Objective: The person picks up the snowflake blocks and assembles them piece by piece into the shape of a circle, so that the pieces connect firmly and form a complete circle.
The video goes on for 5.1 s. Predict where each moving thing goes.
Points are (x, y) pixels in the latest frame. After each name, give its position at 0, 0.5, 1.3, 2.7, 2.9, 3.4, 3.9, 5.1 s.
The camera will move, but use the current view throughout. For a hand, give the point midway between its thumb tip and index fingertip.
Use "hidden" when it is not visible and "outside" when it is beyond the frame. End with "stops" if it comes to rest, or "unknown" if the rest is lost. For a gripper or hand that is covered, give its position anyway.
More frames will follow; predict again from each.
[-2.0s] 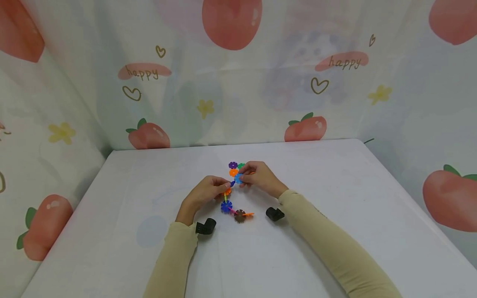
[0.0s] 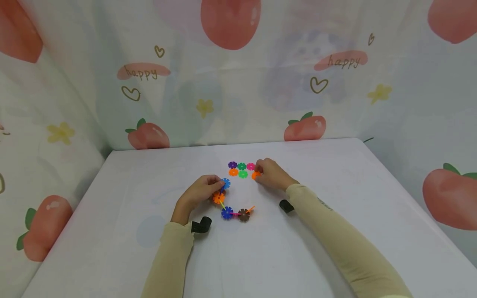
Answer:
orange snowflake block: (256, 175) (258, 177) (238, 181) (236, 183) (235, 183) (237, 181) (235, 184) (233, 184)
right hand: (264, 176) (266, 177) (248, 183) (244, 185) (244, 184) (247, 184) (245, 186) (244, 185)

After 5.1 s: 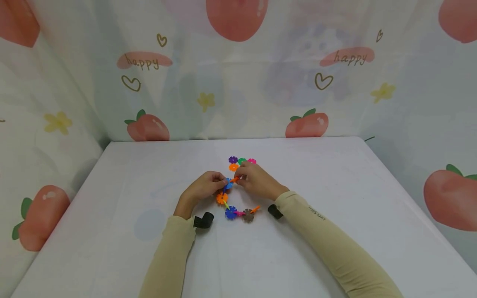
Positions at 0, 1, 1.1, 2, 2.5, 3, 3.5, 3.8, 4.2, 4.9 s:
pink snowflake block: (252, 161) (252, 161) (252, 161) (252, 161) (252, 161) (252, 161) (252, 161) (252, 161) (250, 161) (255, 172)
right hand: (245, 182) (247, 181) (247, 181) (246, 180) (245, 180) (242, 182) (249, 173) (254, 161) (260, 160) (264, 169)

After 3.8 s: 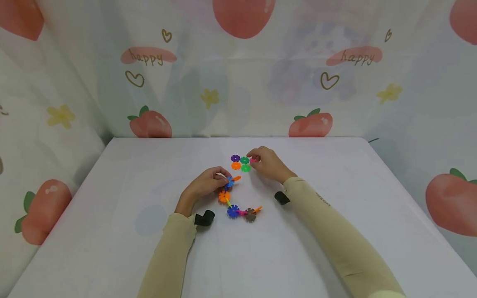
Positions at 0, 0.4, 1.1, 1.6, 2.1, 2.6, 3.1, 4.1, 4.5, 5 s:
multicolored snowflake block chain: (230, 205) (230, 207) (230, 208) (232, 209) (232, 210) (230, 212) (231, 213) (231, 220) stops
light blue snowflake block: (230, 183) (230, 184) (228, 189) (228, 190) (228, 191) (226, 193) (227, 195) (221, 199) stops
orange snowflake block: (236, 179) (237, 180) (235, 181) (236, 181) (234, 182) (232, 185) (233, 187) (227, 192) stops
pink snowflake block: (253, 161) (253, 160) (258, 171) (246, 177) (241, 179) (239, 182) (240, 184) (233, 187) stops
left hand: (238, 179) (240, 178) (244, 185) (244, 184) (244, 184) stops
right hand: (257, 160) (262, 159) (267, 168) (256, 174) (251, 176) (248, 178) (248, 177) (255, 168) (258, 169) (258, 179)

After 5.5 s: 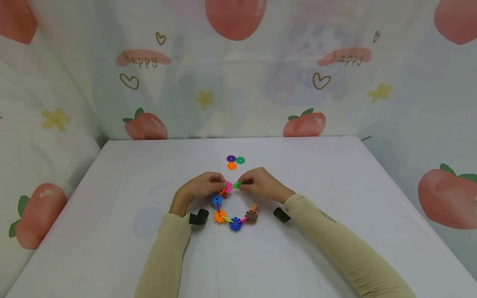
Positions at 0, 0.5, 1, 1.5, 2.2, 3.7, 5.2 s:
multicolored snowflake block chain: (228, 221) (228, 221) (228, 221) (228, 221) (221, 223) stops
light blue snowflake block: (217, 200) (216, 201) (215, 201) (216, 201) (214, 206) (211, 211) (210, 213)
orange snowflake block: (222, 192) (221, 192) (220, 192) (221, 192) (218, 197) (214, 201) (212, 203)
pink snowflake block: (228, 188) (226, 188) (226, 188) (226, 187) (223, 192) (219, 196) (215, 197)
light green snowflake block: (237, 185) (234, 186) (232, 185) (231, 184) (229, 187) (226, 190) (222, 192)
orange snowflake block: (232, 166) (232, 166) (232, 166) (232, 166) (231, 165) (238, 179) (227, 188)
right hand: (247, 188) (243, 188) (241, 188) (241, 187) (241, 165) (246, 177) (236, 180)

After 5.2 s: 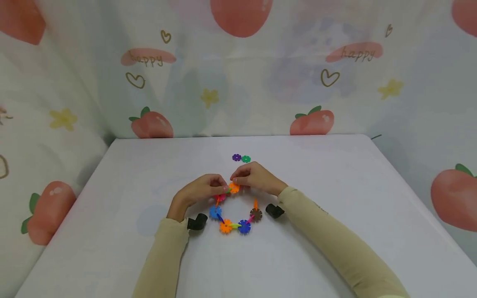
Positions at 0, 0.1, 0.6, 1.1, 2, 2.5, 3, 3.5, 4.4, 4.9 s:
multicolored snowflake block chain: (226, 226) (226, 226) (226, 227) (226, 228) (226, 228) (226, 228) (226, 229) (226, 230) (237, 230) (238, 229)
light blue snowflake block: (215, 213) (215, 214) (213, 216) (212, 216) (213, 218) (213, 217) (213, 217) (213, 218) (221, 222) (221, 223)
orange snowflake block: (218, 203) (217, 203) (214, 206) (213, 206) (213, 208) (214, 207) (214, 207) (213, 208) (218, 213) (218, 214)
pink snowflake block: (221, 197) (219, 198) (215, 199) (215, 199) (215, 199) (215, 199) (215, 200) (214, 200) (214, 205) (215, 207)
light green snowflake block: (227, 191) (227, 191) (222, 193) (221, 193) (221, 192) (221, 192) (221, 193) (220, 194) (217, 197) (217, 198)
orange snowflake block: (233, 188) (233, 188) (229, 188) (228, 189) (229, 188) (228, 188) (228, 189) (227, 191) (221, 192) (222, 192)
dark green snowflake block: (246, 159) (246, 159) (246, 159) (245, 158) (252, 171) (242, 182) (237, 190) (234, 191) (226, 186) (228, 186)
right hand: (242, 180) (242, 173) (248, 155) (251, 158) (259, 168) (252, 181) (249, 190) (245, 193) (239, 179) (246, 156)

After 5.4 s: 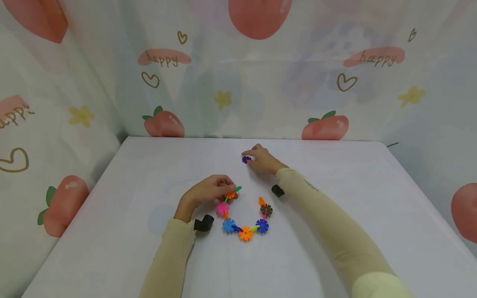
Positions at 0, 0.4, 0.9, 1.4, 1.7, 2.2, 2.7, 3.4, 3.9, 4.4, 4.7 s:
light blue snowflake block: (229, 226) (229, 226) (229, 226) (229, 226) (229, 226) (230, 226) (231, 227) (230, 230) (234, 234) stops
orange snowflake block: (226, 216) (226, 216) (226, 217) (226, 216) (226, 216) (227, 218) (228, 219) (227, 221) (229, 227) stops
pink snowflake block: (223, 209) (223, 210) (223, 210) (223, 209) (224, 210) (224, 212) (225, 212) (223, 213) (224, 219) stops
light green snowflake block: (227, 200) (227, 200) (226, 200) (227, 201) (226, 201) (226, 203) (226, 203) (225, 205) (226, 210) stops
orange snowflake block: (232, 195) (231, 195) (232, 195) (231, 195) (232, 195) (232, 197) (232, 197) (230, 198) (228, 202) stops
dark green snowflake block: (238, 189) (238, 189) (239, 189) (238, 190) (239, 189) (238, 190) (238, 190) (236, 194) (235, 196) stops
purple snowflake block: (247, 159) (250, 163) (254, 172) (251, 182) (248, 186) (243, 188) (244, 187) (243, 190) (242, 192) (243, 194) (245, 196)
right hand: (254, 159) (258, 163) (263, 168) (261, 179) (257, 184) (253, 186) (255, 183) (270, 204) (265, 203) stops

